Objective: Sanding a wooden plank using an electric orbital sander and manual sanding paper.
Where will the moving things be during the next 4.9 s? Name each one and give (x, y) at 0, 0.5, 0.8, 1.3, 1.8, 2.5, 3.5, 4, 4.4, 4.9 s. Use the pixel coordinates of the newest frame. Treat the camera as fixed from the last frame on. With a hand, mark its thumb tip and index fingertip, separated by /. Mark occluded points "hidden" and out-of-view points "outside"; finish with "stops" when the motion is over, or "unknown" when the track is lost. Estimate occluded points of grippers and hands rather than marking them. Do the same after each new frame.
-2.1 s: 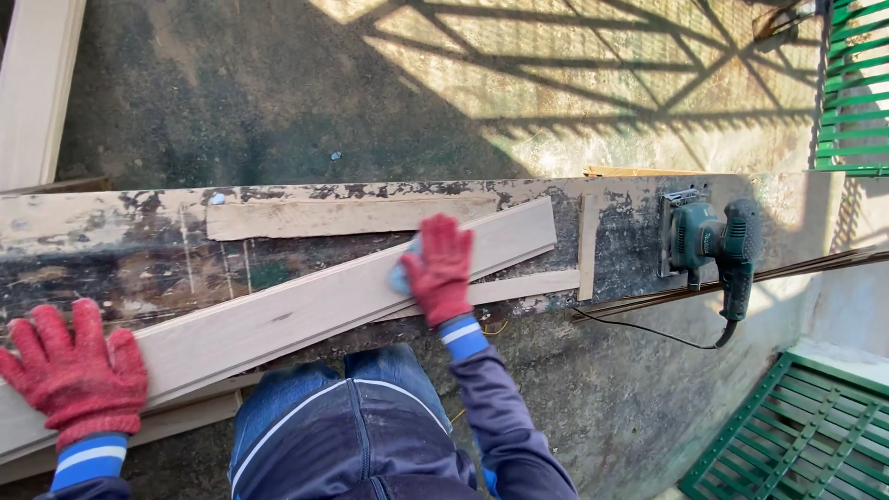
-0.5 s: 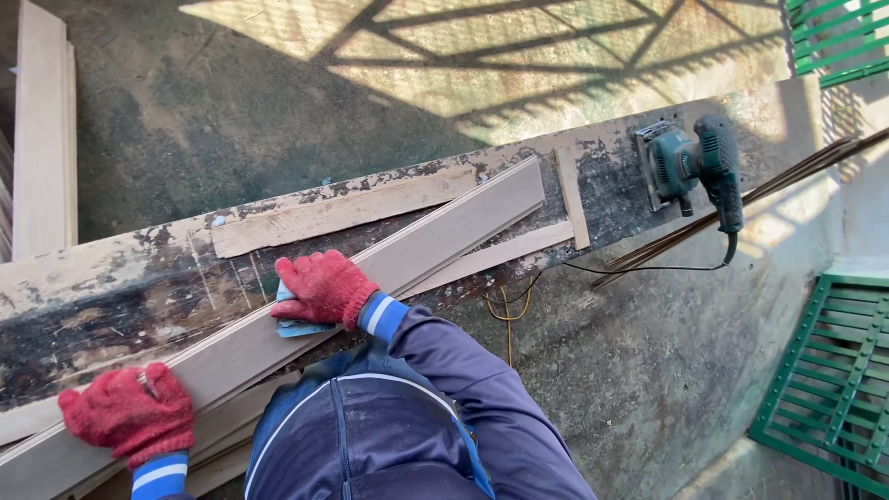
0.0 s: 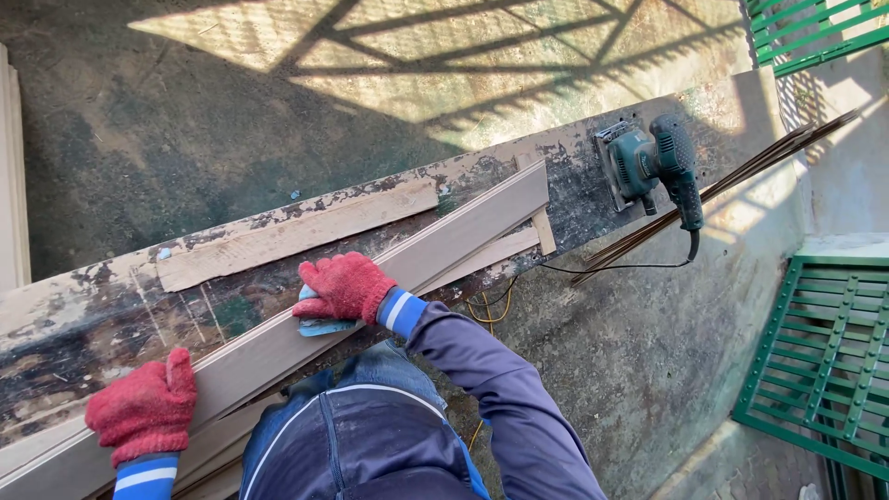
long pale wooden plank: (264, 353) (327, 309) (329, 307) (334, 304) (301, 317) (274, 346) (196, 392) (165, 406) (249, 355) (273, 346)
light blue sandpaper: (320, 315) (407, 263) (538, 191) (515, 187) (325, 314) (307, 360) (138, 443) outside outside (300, 334)
left hand: (177, 348)/(158, 393) (275, 296)/(218, 279) (272, 296)/(221, 278) (274, 293)/(227, 275) (274, 287)/(223, 271) (107, 399)/(15, 434) outside outside (71, 487)/(74, 481) outside
right hand: (293, 309)/(312, 273) (400, 256)/(406, 217) (538, 178)/(559, 159) (513, 180)/(530, 153) (322, 316)/(303, 277) (295, 365)/(273, 326) (128, 465)/(110, 421) outside outside (296, 327)/(293, 289)

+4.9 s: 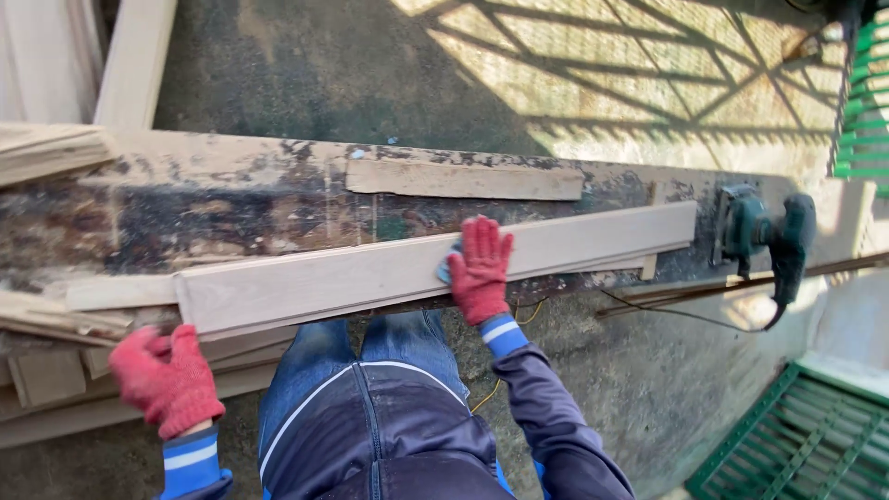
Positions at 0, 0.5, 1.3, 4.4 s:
long pale wooden plank: (424, 267) (464, 262) (557, 249) (374, 420)
light blue sandpaper: (451, 265) (552, 257) (680, 227) hidden
left hand: (187, 330)/(160, 327) (404, 223)/(358, 195) (579, 261)/(558, 214) (335, 416)/(332, 412)
right hand: (447, 258)/(463, 223) (550, 248)/(569, 216) (685, 221)/(704, 208) (511, 441)/(514, 433)

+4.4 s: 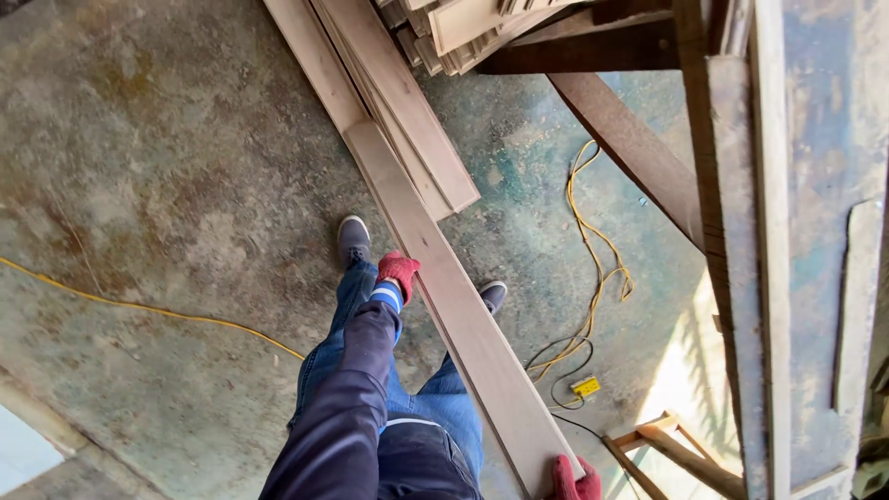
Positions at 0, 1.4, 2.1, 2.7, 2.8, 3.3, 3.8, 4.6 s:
long pale wooden plank: (451, 306) (396, 75) stops
left hand: (414, 262)/(406, 256) (227, 310)/(219, 302) (322, 270)/(308, 253) (605, 352)/(597, 327) (686, 432)/(684, 413) outside outside outside
right hand: (559, 462)/(554, 459) (423, 208)/(428, 206) (489, 343)/(489, 341) outside outside outside outside outside

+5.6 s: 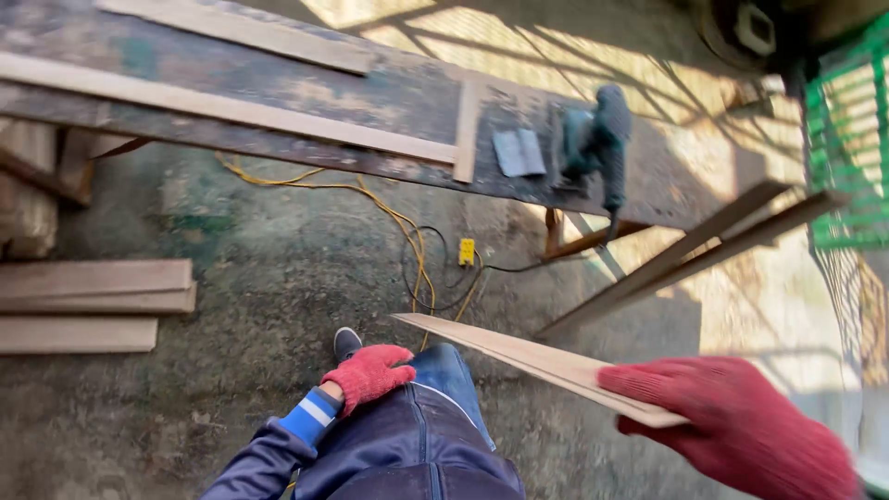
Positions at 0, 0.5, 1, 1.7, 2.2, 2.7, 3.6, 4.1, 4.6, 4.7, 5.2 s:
long pale wooden plank: (535, 361) (362, 204) (290, 103) (176, 101) (199, 106) (251, 131) (115, 66) stops
teal electric orbital sander: (593, 142) (593, 142) (593, 142) (593, 142) (593, 142) (593, 142) (441, 107) (328, 81) (80, 4) (68, 10) outside
left hand: (417, 372)/(412, 355) (291, 233)/(302, 205) (232, 91)/(236, 103) (126, 29)/outside (138, 32)/(100, 2) (167, 42)/(120, 12) (317, 129)/(306, 120) (162, 96)/(230, 119) outside/(136, 21) outside/(125, 0) outside

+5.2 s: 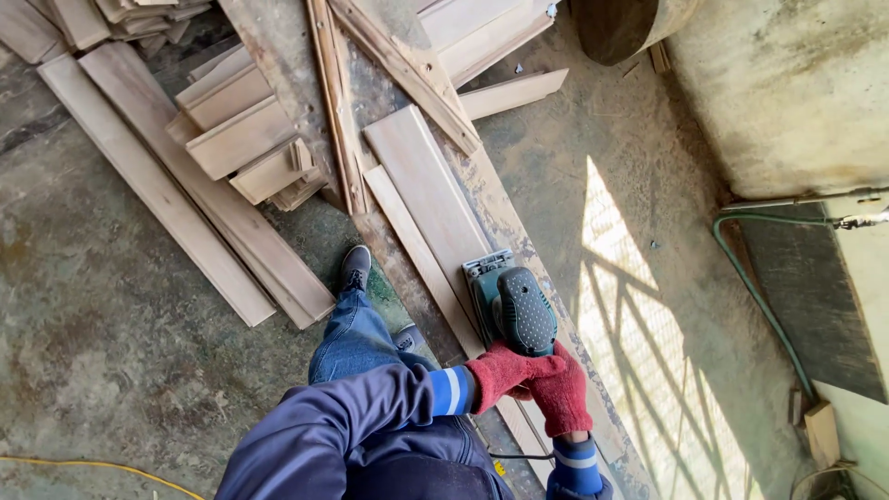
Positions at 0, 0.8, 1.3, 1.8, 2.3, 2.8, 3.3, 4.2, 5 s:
teal electric orbital sander: (511, 306) (433, 149) (408, 131) (466, 201) (534, 318) (549, 349) (484, 238) (398, 127) (427, 133)
left hand: (556, 365)/(547, 363) (471, 179)/(461, 190) (448, 158)/(440, 172) (504, 239)/(491, 243) (568, 378)/(552, 374) (580, 415)/(561, 416) (520, 286)/(504, 288) (436, 146)/(432, 165) (456, 144)/(450, 171)
right hand: (523, 363)/(532, 345) (447, 180)/(456, 175) (433, 162)/(435, 163) (482, 239)/(485, 237) (527, 378)/(541, 364) (537, 410)/(547, 397) (487, 283)/(496, 277) (411, 171)/(432, 159) (425, 169)/(443, 160)

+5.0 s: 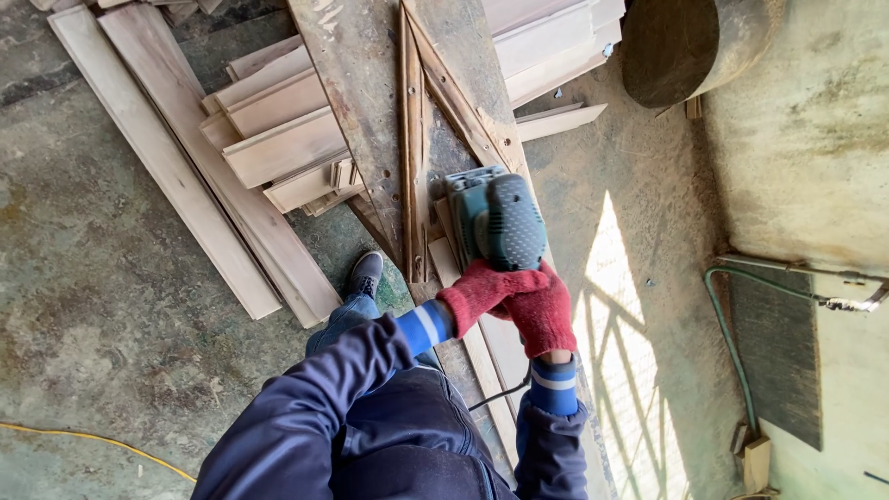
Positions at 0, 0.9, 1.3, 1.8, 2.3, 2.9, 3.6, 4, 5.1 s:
teal electric orbital sander: (499, 222) (530, 291) (563, 394) (597, 490) (574, 425) (533, 307) (544, 359) (586, 469) (581, 478)
left hand: (543, 268)/(520, 271) (568, 347)/(544, 337) (592, 443)/(566, 426) outside (612, 490)/(580, 466) (577, 363)/(547, 350) (581, 409)/(546, 392) outside outside
right hand: (503, 278)/(516, 262) (528, 346)/(539, 333) (559, 451)/(565, 443) outside (562, 496)/(568, 483) (530, 375)/(538, 377) (535, 416)/(546, 415) outside outside

